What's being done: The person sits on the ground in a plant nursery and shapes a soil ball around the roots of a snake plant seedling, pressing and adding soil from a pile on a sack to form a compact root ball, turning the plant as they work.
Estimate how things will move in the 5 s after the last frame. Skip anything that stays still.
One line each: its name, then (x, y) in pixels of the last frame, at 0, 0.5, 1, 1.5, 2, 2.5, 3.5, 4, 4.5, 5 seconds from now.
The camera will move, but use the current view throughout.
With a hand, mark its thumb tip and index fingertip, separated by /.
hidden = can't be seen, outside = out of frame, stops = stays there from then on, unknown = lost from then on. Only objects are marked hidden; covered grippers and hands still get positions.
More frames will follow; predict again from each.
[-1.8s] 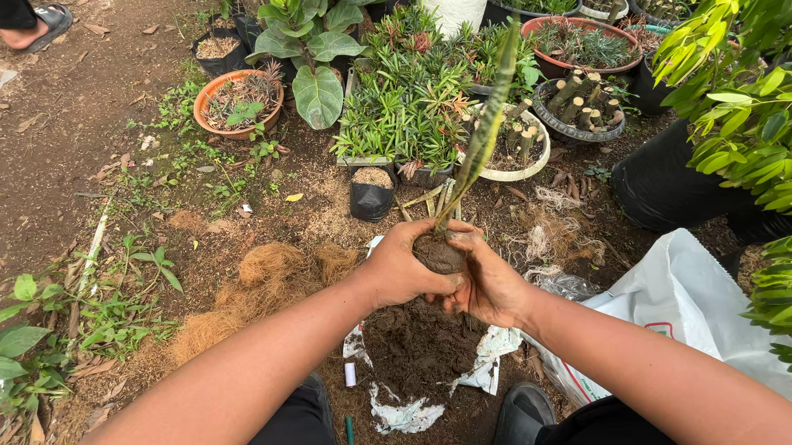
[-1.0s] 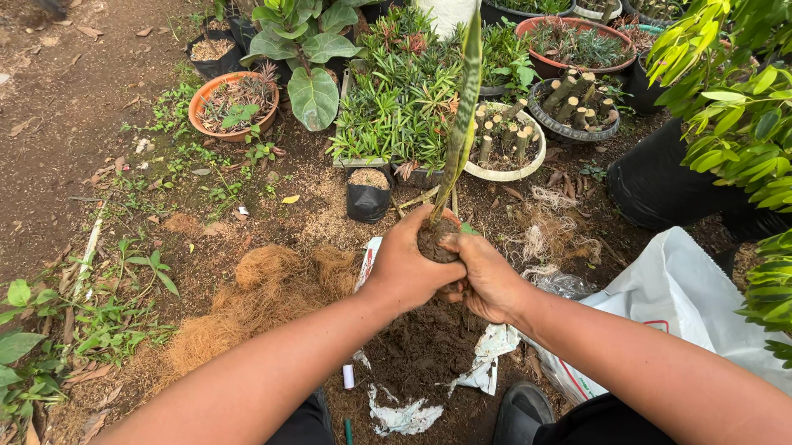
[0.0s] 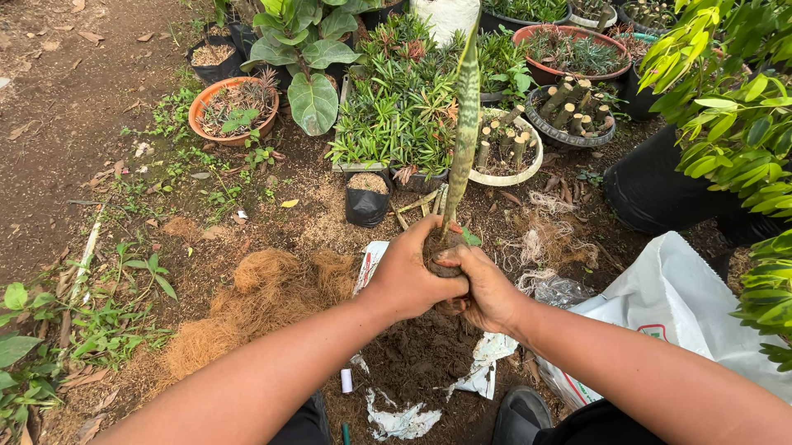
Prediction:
snake plant seedling with soil root ball: (443, 245) (436, 246) (444, 254) (442, 248) (439, 241) (441, 248) (458, 238) (461, 222) (453, 208) (413, 248)
left hand: (463, 284)/(455, 233) (457, 285)/(450, 235) (469, 299)/(472, 242) (466, 285)/(445, 221) (466, 268)/(437, 211) (470, 286)/(454, 232) (449, 229)/(453, 205) (442, 200)/(449, 191) (472, 208)/(459, 190) (431, 265)/(424, 245)
right hand: (455, 244)/(440, 264) (446, 252)/(438, 258) (458, 248)/(435, 245) (450, 247)/(433, 244) (451, 236)/(431, 242) (448, 244)/(436, 251) (477, 195)/(443, 215) (468, 192)/(448, 203) (480, 187)/(465, 196) (466, 263)/(488, 270)

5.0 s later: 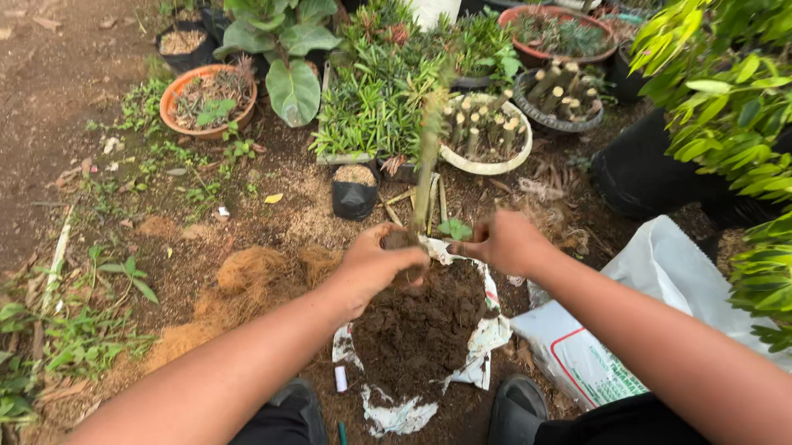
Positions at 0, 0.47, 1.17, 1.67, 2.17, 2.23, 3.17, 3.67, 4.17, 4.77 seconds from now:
snake plant seedling with soil root ball: (405, 242) (424, 239) (425, 234) (425, 221) (415, 213) (415, 216) (430, 219) (422, 222) (431, 227) (436, 239)
handful of dark soil: hidden hidden hidden hidden (489, 244) (489, 234) (473, 216) (463, 225) (461, 233) (477, 237)
left hand: (424, 259)/(416, 239) (446, 270)/(434, 226) (445, 263)/(424, 221) (447, 247)/(434, 207) (436, 236)/(414, 197) (436, 244)/(420, 202) (433, 225)/(434, 200) (423, 228)/(417, 210) (437, 234)/(432, 213) (452, 258)/(449, 230)
right hand: (459, 255)/(481, 260) (444, 298)/(450, 290) (434, 308)/(432, 296) (452, 309)/(445, 302) (480, 266)/(462, 254) (480, 252)/(463, 236) (463, 215)/(463, 204) (456, 223)/(442, 208) (457, 261)/(445, 221) (466, 254)/(458, 241)

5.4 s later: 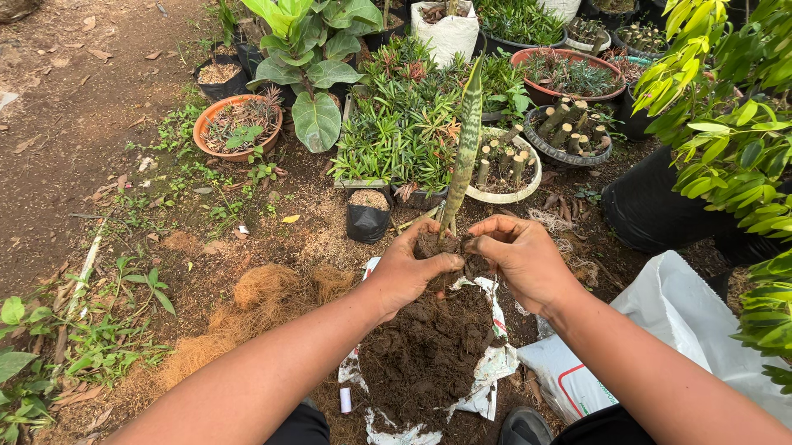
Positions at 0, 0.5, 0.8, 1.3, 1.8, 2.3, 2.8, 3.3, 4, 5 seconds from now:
snake plant seedling with soil root ball: (441, 247) (434, 252) (436, 255) (439, 246) (436, 245) (424, 251) (434, 258) (431, 264) (437, 268) (423, 292)
handful of dark soil: (480, 251) (473, 261) (479, 263) (479, 250) (490, 236) (479, 247) (480, 247) (466, 254) (469, 247) (478, 280)
left hand: (460, 260)/(449, 238) (448, 261)/(441, 242) (456, 269)/(455, 247) (457, 256)/(454, 239) (455, 258)/(450, 236) (432, 243)/(425, 232) (446, 255)/(439, 225) (436, 266)/(430, 243) (439, 251)/(450, 244) (441, 302)/(447, 292)
right hand: (475, 245)/(471, 236) (466, 274)/(458, 257) (471, 280)/(461, 266) (479, 254)/(469, 242) (489, 237)/(481, 222) (477, 266)/(464, 237) (466, 266)/(461, 244) (462, 267)/(459, 239) (465, 262)/(456, 238) (475, 302)/(460, 284)

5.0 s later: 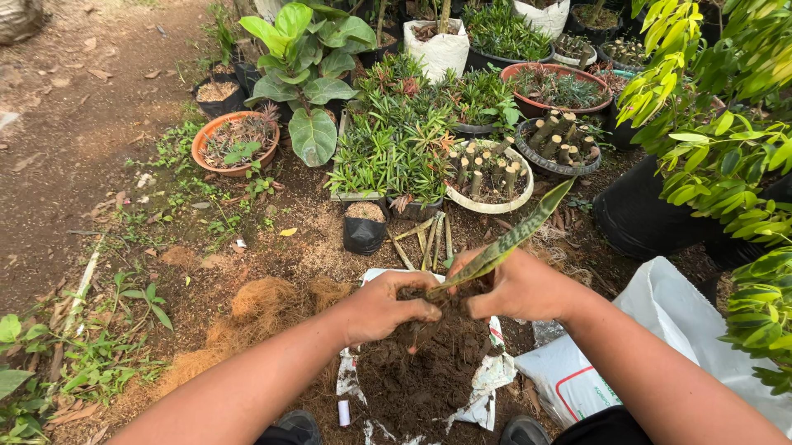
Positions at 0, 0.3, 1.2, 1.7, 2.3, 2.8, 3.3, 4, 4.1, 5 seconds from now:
snake plant seedling with soil root ball: (418, 302) (391, 302) (421, 278) (426, 271) (425, 273) (434, 263) (433, 262) (430, 257) stops
left hand: (436, 311)/(443, 301) (408, 301)/(416, 292) (404, 230)/(440, 245) (418, 237)/(434, 236) (420, 243)/(434, 224) (414, 234)/(441, 223) (425, 241)/(446, 221) (425, 246)/(431, 221) (423, 245)/(432, 222) (452, 288)/(454, 246)
right hand: (470, 310)/(454, 292) (475, 309)/(464, 296) (431, 251)/(414, 235) (448, 233)/(418, 245) (439, 242)/(421, 242) (451, 231)/(431, 242) (454, 235)/(437, 227) (444, 262)/(438, 227) (456, 250)/(434, 225) (433, 258)/(424, 216)

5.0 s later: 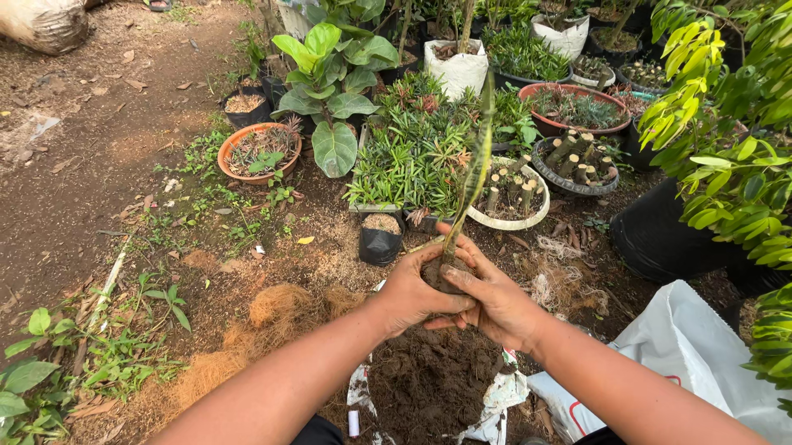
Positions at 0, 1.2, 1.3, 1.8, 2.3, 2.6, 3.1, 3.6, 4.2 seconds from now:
snake plant seedling with soil root ball: (444, 271) (455, 280) (454, 279) (452, 273) (463, 257) (465, 265) (471, 275) (476, 270) (468, 277)
left hand: (469, 302)/(471, 261) (476, 316)/(487, 238) (474, 313)/(484, 241) (472, 306)/(474, 263) (484, 293)/(468, 225) (486, 309)/(462, 247) (490, 314)/(480, 237) (494, 304)/(477, 244) (491, 317)/(473, 231)
right hand: (451, 271)/(443, 229) (470, 268)/(448, 252) (474, 268)/(448, 251) (465, 278)/(442, 247) (467, 261)/(474, 217) (462, 277)/(451, 261) (470, 272)/(456, 259) (483, 262)/(467, 250) (465, 266)/(449, 258)

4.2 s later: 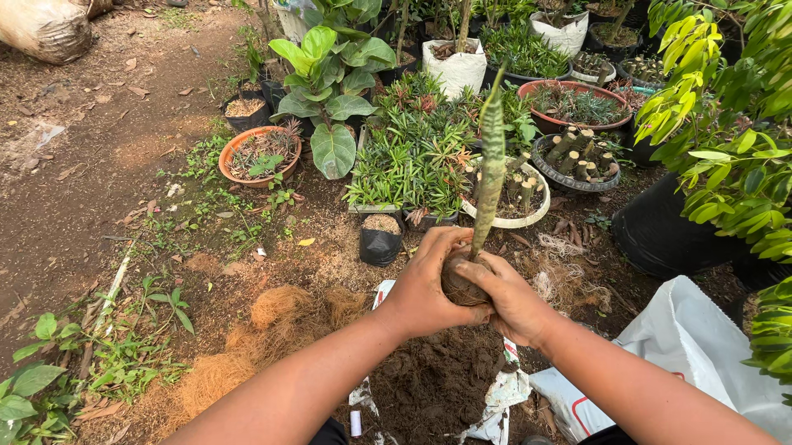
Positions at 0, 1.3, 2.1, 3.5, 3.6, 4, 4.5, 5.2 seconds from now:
snake plant seedling with soil root ball: (465, 276) (453, 282) (460, 285) (402, 267) (397, 267) (407, 269) (423, 277) (436, 269)
left hand: (489, 315)/(469, 230) (446, 253)/(466, 253) (447, 249)/(468, 264) (423, 293)/(407, 251) (416, 295)/(404, 257) (431, 285)/(416, 255) (444, 289)/(434, 263) (449, 296)/(429, 252)
right hand: (462, 264)/(447, 256) (468, 254)/(441, 252) (468, 253)/(446, 272) (460, 318)/(458, 311) (474, 346)/(469, 324) (445, 363)/(443, 329) (440, 375)/(442, 353) (455, 356)/(452, 352)

